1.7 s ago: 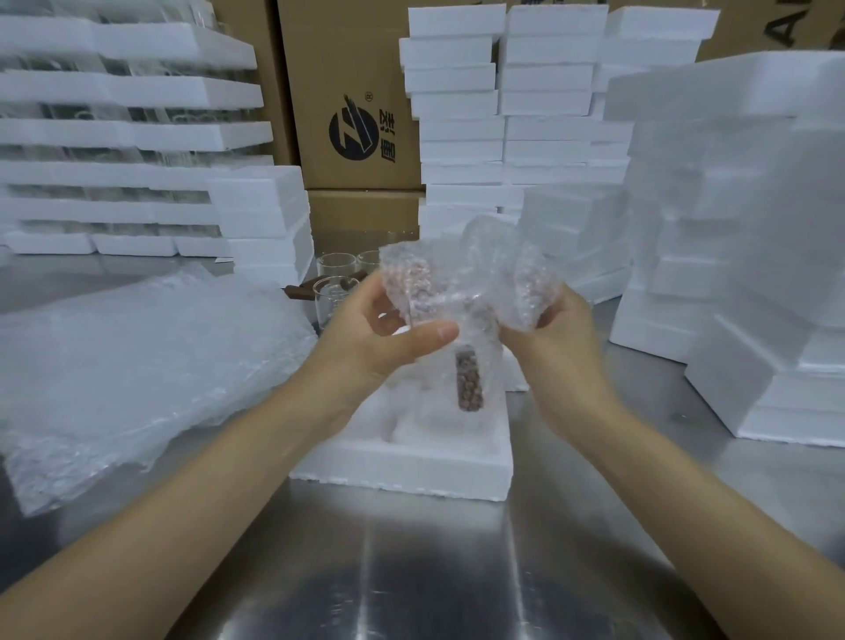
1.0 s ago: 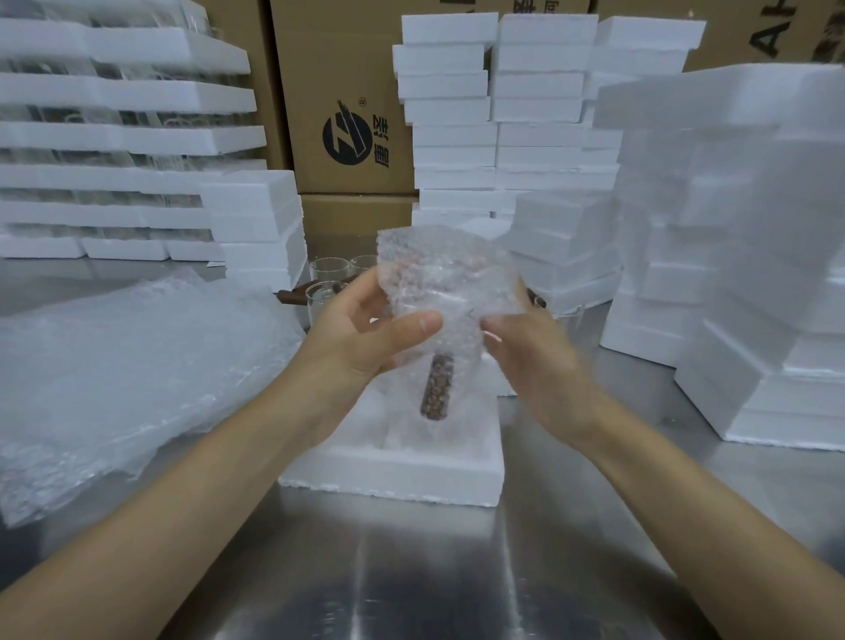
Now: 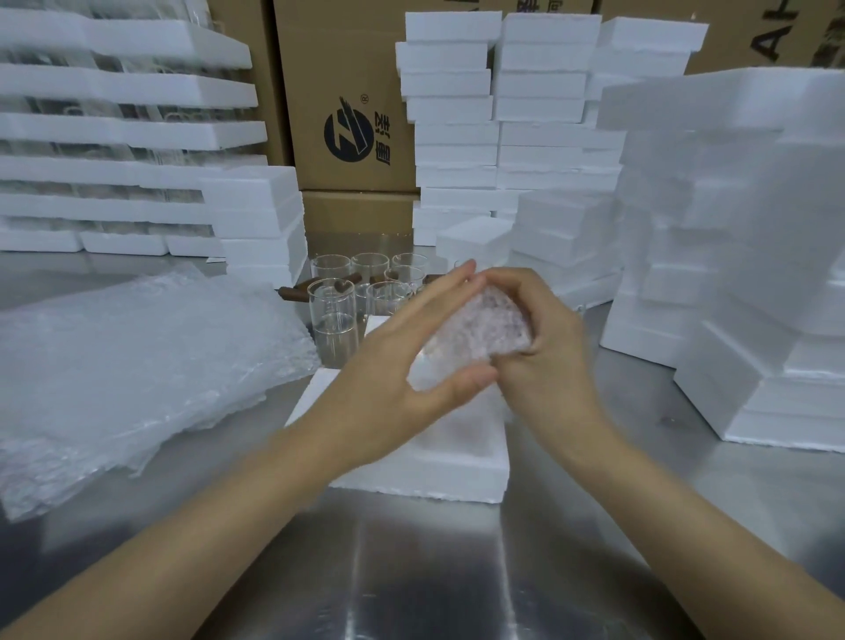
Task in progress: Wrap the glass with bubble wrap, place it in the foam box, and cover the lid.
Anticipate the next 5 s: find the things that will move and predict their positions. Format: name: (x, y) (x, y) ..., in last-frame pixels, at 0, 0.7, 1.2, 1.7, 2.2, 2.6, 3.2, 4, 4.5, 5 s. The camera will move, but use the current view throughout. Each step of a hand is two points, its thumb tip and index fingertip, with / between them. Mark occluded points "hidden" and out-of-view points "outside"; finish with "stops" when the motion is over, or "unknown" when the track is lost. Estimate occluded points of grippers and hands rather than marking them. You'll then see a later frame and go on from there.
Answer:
glass cup with wooden handle: (473, 337) (428, 312) (463, 325) (420, 312) (427, 338) (420, 326) (427, 302) (376, 311) (393, 371) (390, 380)
bubble wrap bag: (475, 330) (432, 308) (461, 321) (416, 308) (424, 335) (417, 324) (425, 298) (373, 309) (394, 370) (390, 379)
white foam box base: (422, 449) (422, 449) (422, 449) (422, 449) (422, 449) (422, 449) (422, 449) (414, 430) stops
left hand: (491, 362)/(481, 275) (411, 315)/(426, 274) (469, 331)/(449, 320) (387, 283)/(416, 307) (416, 303)/(421, 293) (423, 316)/(414, 253) (425, 307)/(375, 243) (335, 319)/(366, 319) (353, 346)/(380, 323) (358, 353)/(389, 327)
right hand: (488, 349)/(473, 276) (431, 322)/(413, 275) (473, 312)/(455, 301) (401, 360)/(436, 273) (417, 378)/(429, 289) (408, 368)/(426, 284) (436, 333)/(455, 253) (487, 378)/(456, 363) (500, 373)/(480, 373) (492, 369)/(480, 371)

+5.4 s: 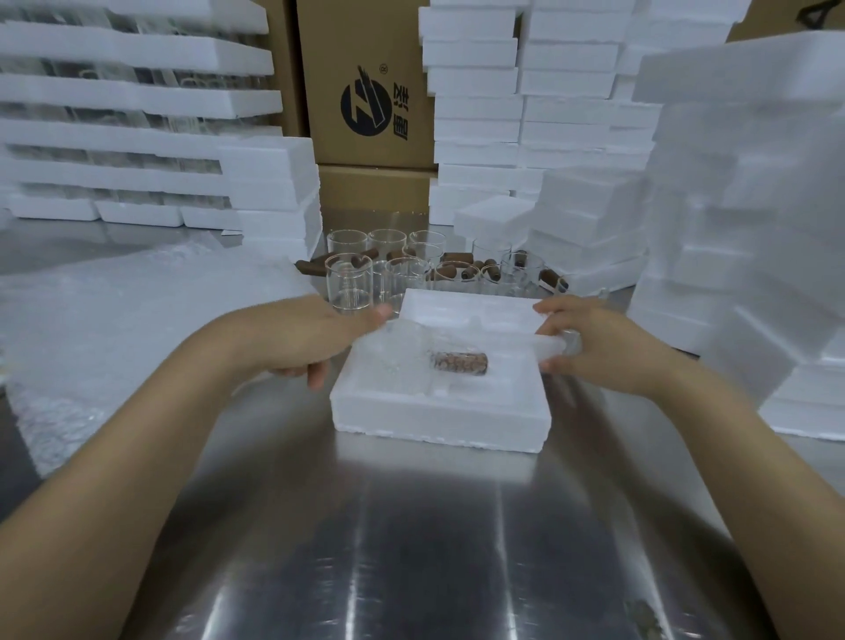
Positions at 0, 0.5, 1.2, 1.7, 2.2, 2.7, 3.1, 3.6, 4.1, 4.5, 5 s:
white foam box base: (441, 396) (441, 396) (441, 396) (471, 367) (462, 361) (457, 365) (457, 365) (457, 365) (457, 365) (452, 376) (457, 376)
white foam box lid: (478, 317) (564, 201) (538, 214) (577, 185) (501, 248) (483, 256) (477, 255) (469, 275) (459, 311) (456, 316) (461, 317)
left hand: (392, 306)/(320, 378) (384, 274)/(361, 327) (422, 306)/(406, 297) (419, 385)/(415, 289) (397, 301)/(406, 293) (396, 281)/(392, 294) (411, 305)/(403, 278) (397, 245)/(400, 221) (384, 275)/(385, 247) (380, 288)/(389, 278) (390, 290)/(410, 293)
right hand: (541, 368)/(531, 343) (569, 248)/(556, 253) (517, 283)/(518, 281) (600, 239)/(605, 234) (563, 271)/(547, 270) (555, 272)/(541, 272) (552, 275)/(538, 273) (555, 259)/(529, 264) (523, 293)/(519, 306) (521, 301)/(503, 285) (528, 298)/(516, 280)

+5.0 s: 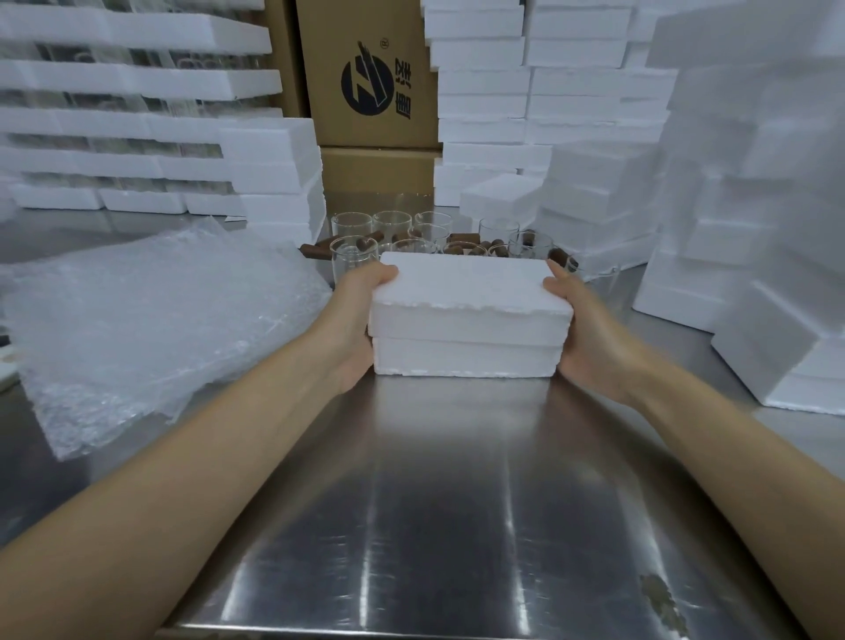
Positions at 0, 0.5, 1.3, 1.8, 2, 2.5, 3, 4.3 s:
white foam box base: (466, 356) (502, 336) hidden hidden hidden (262, 104) stops
white foam box lid: (470, 297) (506, 269) hidden hidden hidden (259, 65) stops
white foam box lid: (602, 164) (602, 164) (602, 164) (602, 164) (602, 164) (602, 164) (589, 165) (504, 321)
white foam box base: (598, 201) (598, 201) (598, 201) (598, 201) (598, 201) (598, 201) (598, 201) (577, 189)
left hand: (397, 271)/(417, 274) (426, 262)/(438, 265) unknown
right hand: (537, 277)/(525, 258) (586, 241)/(557, 211) (498, 300)/(457, 299) (474, 343)/(453, 319) (474, 346)/(453, 324) (534, 285)/(512, 266) (580, 185)/(596, 132) (592, 195)/(588, 164)

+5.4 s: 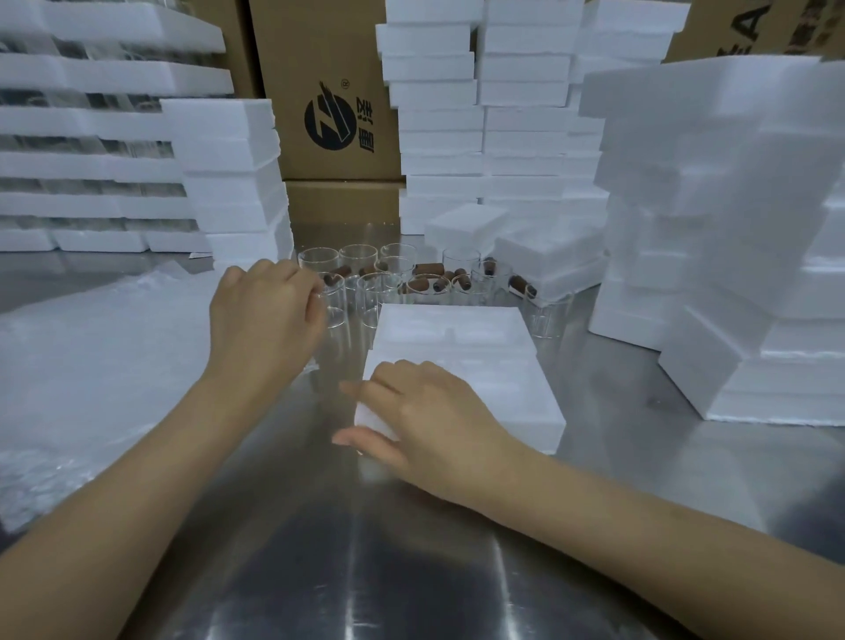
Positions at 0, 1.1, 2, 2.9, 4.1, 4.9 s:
white foam box base: (482, 400) (424, 432) stops
glass cup with wooden handle: (545, 314) (486, 279) (511, 270) (506, 275) stops
bubble wrap bag: (125, 369) (349, 230) (375, 302) (382, 298) (369, 275) (378, 304)
left hand: (296, 292)/(301, 297) (370, 295)/(367, 300) (314, 268)/(329, 267) (363, 311)/(352, 334) (352, 291)/(305, 303) (370, 344)/(383, 315)
right hand: (336, 418)/(353, 390) (478, 290)/(499, 293) (516, 252)/(513, 256) (517, 254)/(504, 267) (517, 251)/(503, 273) (516, 259)/(505, 279)

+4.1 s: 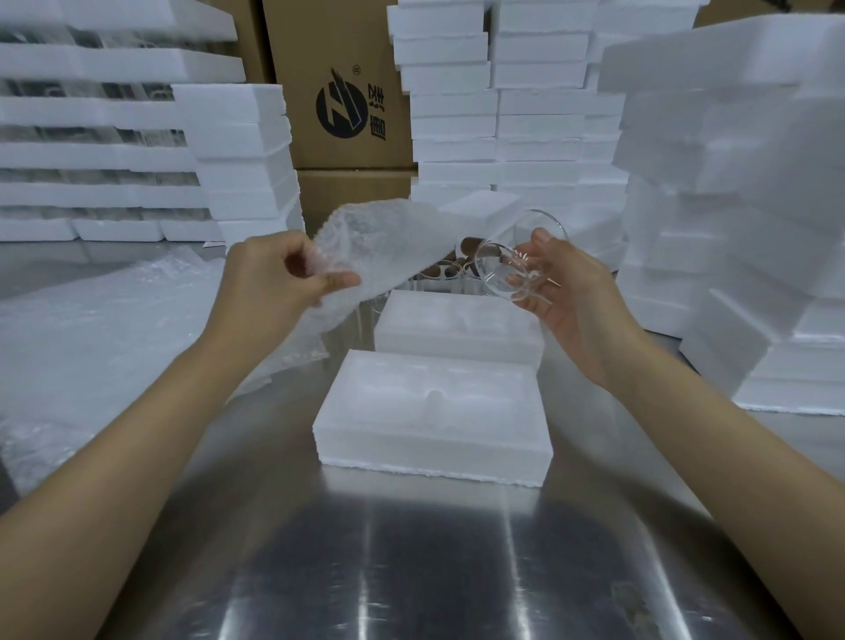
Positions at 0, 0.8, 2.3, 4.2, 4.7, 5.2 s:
glass cup with wooden handle: (518, 256) (521, 261) (531, 241) hidden (447, 266) (395, 268)
bubble wrap bag: (376, 251) (387, 282) (415, 287) hidden (494, 312) (442, 293)
left hand: (360, 271)/(313, 283) (379, 327)/(392, 297) (367, 323)/(372, 323) unknown
right hand: (531, 230)/(516, 253) (530, 239)/(518, 260) (562, 214)/(560, 247) unknown

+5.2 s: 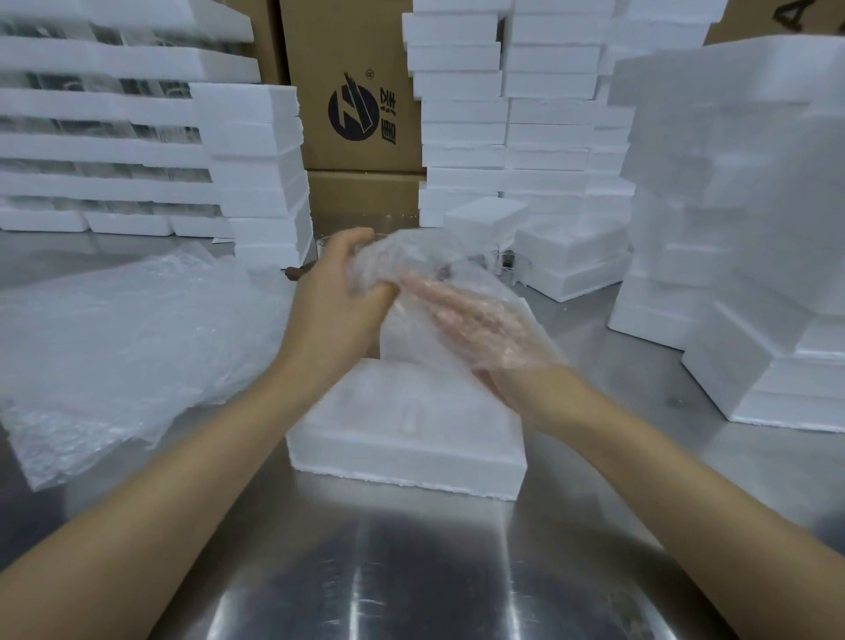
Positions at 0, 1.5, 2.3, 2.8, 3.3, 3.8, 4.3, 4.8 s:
glass cup with wooden handle: (403, 271) (455, 303) (449, 279) (418, 311) (416, 315) (425, 318) (437, 311) (474, 292)
bubble wrap bag: (449, 297) (455, 297) (448, 275) (418, 303) (419, 308) (425, 310) (437, 298) (477, 287)
left hand: (392, 274)/(379, 225) (447, 322)/(459, 263) (419, 233)/(445, 245) (386, 278)/(393, 315) (416, 274)/(418, 265) (430, 282)/(406, 272) (430, 286)/(406, 302) (470, 302)/(445, 260)
right hand: (428, 318)/(399, 278) (447, 303)/(433, 281) (419, 320)/(463, 240) (422, 316)/(432, 277) (428, 319)/(429, 283) (431, 331)/(436, 279) (446, 296)/(455, 292) (472, 281)/(475, 273)

